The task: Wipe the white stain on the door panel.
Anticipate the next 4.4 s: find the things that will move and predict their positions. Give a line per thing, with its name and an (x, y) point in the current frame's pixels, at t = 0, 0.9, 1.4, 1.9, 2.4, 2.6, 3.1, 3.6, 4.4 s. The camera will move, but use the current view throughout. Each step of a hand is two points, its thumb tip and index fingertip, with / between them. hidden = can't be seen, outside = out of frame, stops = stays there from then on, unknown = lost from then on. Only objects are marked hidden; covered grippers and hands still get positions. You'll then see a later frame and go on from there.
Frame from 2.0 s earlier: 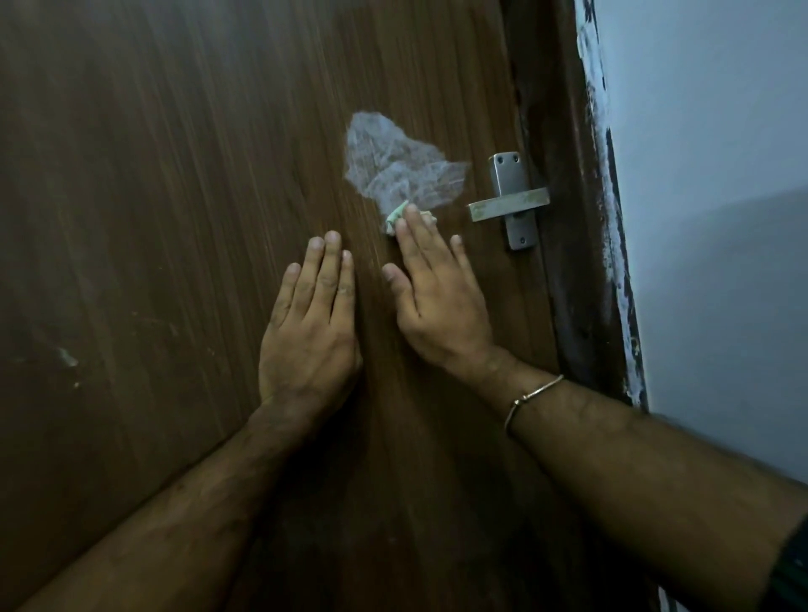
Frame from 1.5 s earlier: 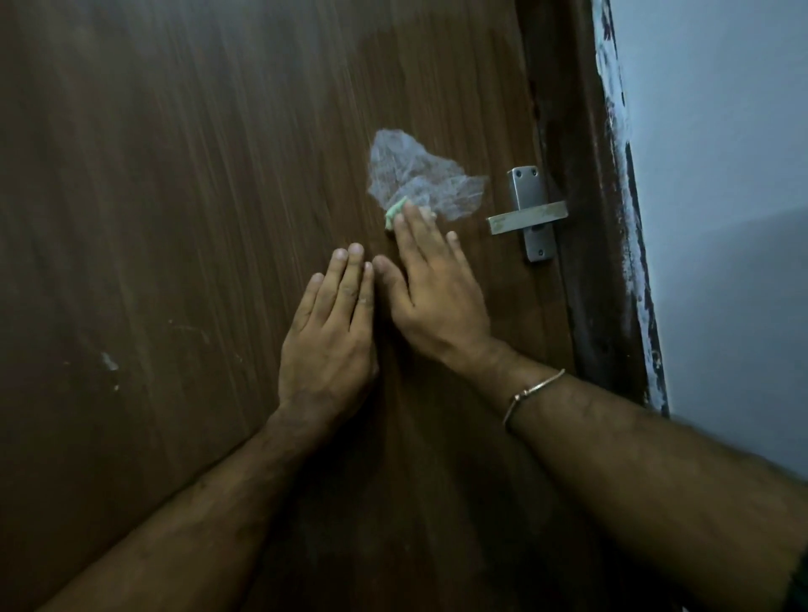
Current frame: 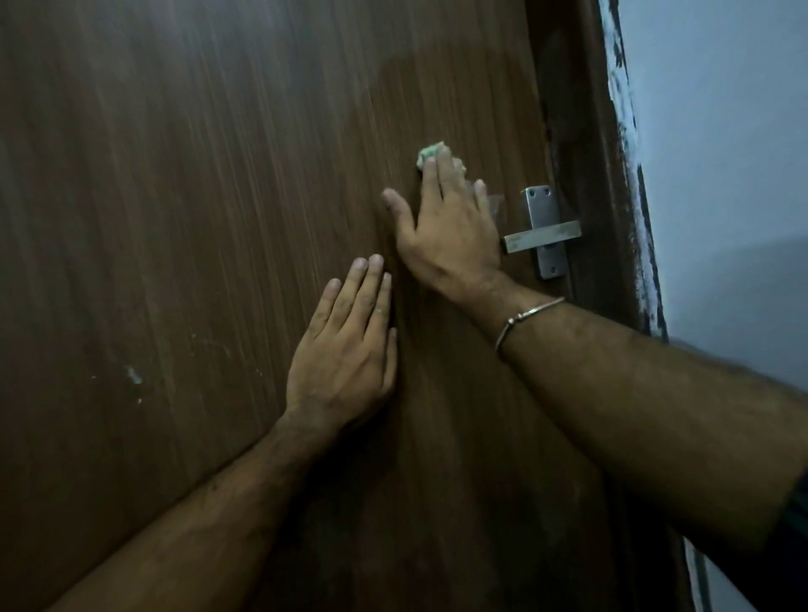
small light green sponge: (437, 158) (463, 238) (482, 193) (496, 254) (520, 307) (571, 275) (518, 244) hidden hidden
left hand: (394, 328)/(380, 273) (394, 331)/(379, 275) (394, 330)/(379, 273) (395, 329)/(377, 272) (394, 329)/(379, 272) (393, 328)/(378, 271) (392, 328)/(381, 269) (393, 328)/(380, 271) (411, 331)/(388, 275)
right hand: (390, 192)/(432, 157) (415, 275)/(458, 231) (446, 242)/(481, 193) (464, 300)/(486, 258) (526, 315)/(517, 302) (563, 280)/(571, 257) (519, 235)/(509, 224) (562, 309)/(556, 297) (590, 360)/(577, 315)

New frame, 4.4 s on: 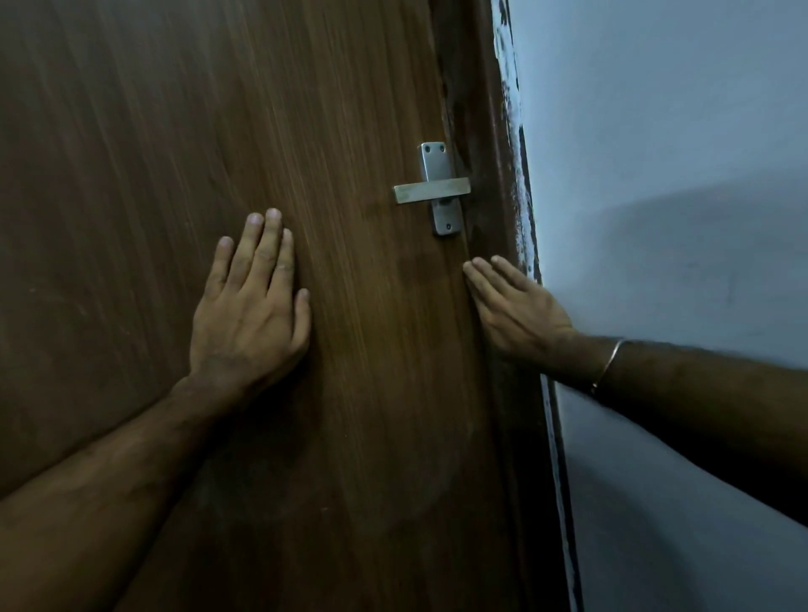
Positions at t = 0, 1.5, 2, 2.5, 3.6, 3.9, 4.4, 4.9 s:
small light green sponge: hidden hidden hidden hidden (433, 187) (468, 186) (403, 206) (417, 52)
left hand: (303, 288)/(277, 229) (411, 324)/(393, 269) (414, 321)/(391, 263) (412, 324)/(389, 263) (393, 197)/(390, 169) (398, 193)/(395, 170) (393, 205)/(402, 180) (395, 242)/(402, 178)
right hand: (478, 312)/(470, 271) (462, 156)/(459, 126) unknown

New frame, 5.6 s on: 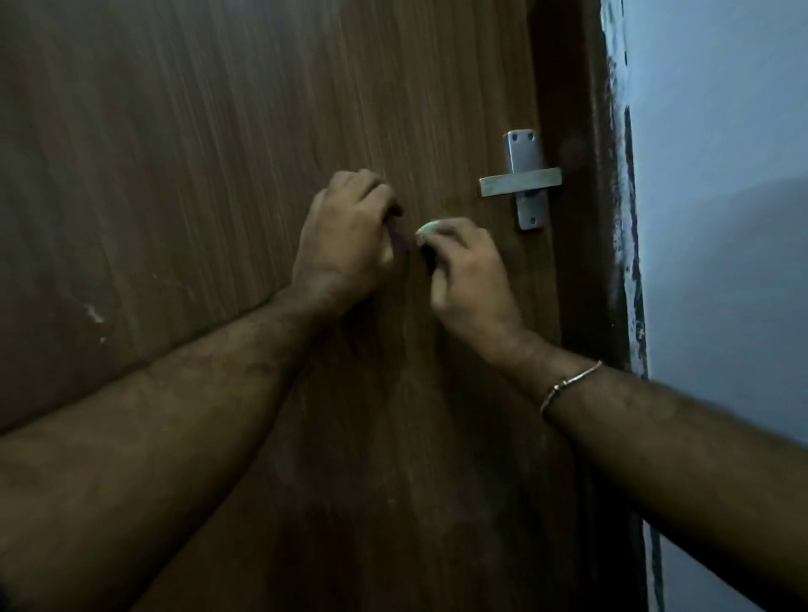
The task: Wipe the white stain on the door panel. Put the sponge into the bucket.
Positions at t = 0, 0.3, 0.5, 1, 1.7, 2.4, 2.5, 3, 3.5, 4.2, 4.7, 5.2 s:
small light green sponge: (429, 231) (471, 287) (442, 277) (371, 334) (398, 170) outside outside outside outside outside outside outside
left hand: (384, 222)/(392, 207) (383, 252)/(394, 212) (380, 258)/(390, 217) (373, 257)/(386, 219) (354, 145)/(347, 107) (412, 34)/(401, 9) (411, 9)/outside outside outside outside outside outside
right hand: (439, 268)/(427, 236) (480, 318)/(468, 291) (458, 308)/(446, 275) (387, 385)/(370, 348) (350, 140)/(347, 136) (441, 13)/(422, 5) outside outside outside outside outside outside

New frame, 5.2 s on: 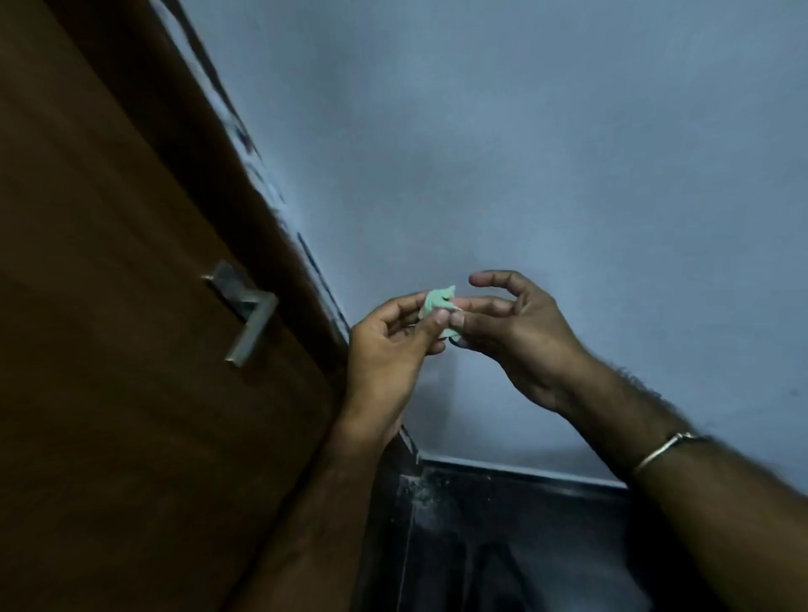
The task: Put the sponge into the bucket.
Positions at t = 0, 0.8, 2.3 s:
small light green sponge: (442, 308) (655, 460) (762, 546)
left hand: (444, 313)/(437, 297) (649, 469)/(660, 458) (722, 547)/(719, 537)
right hand: (451, 319)/(469, 279) (667, 463)/(673, 461) (771, 552)/(764, 542)

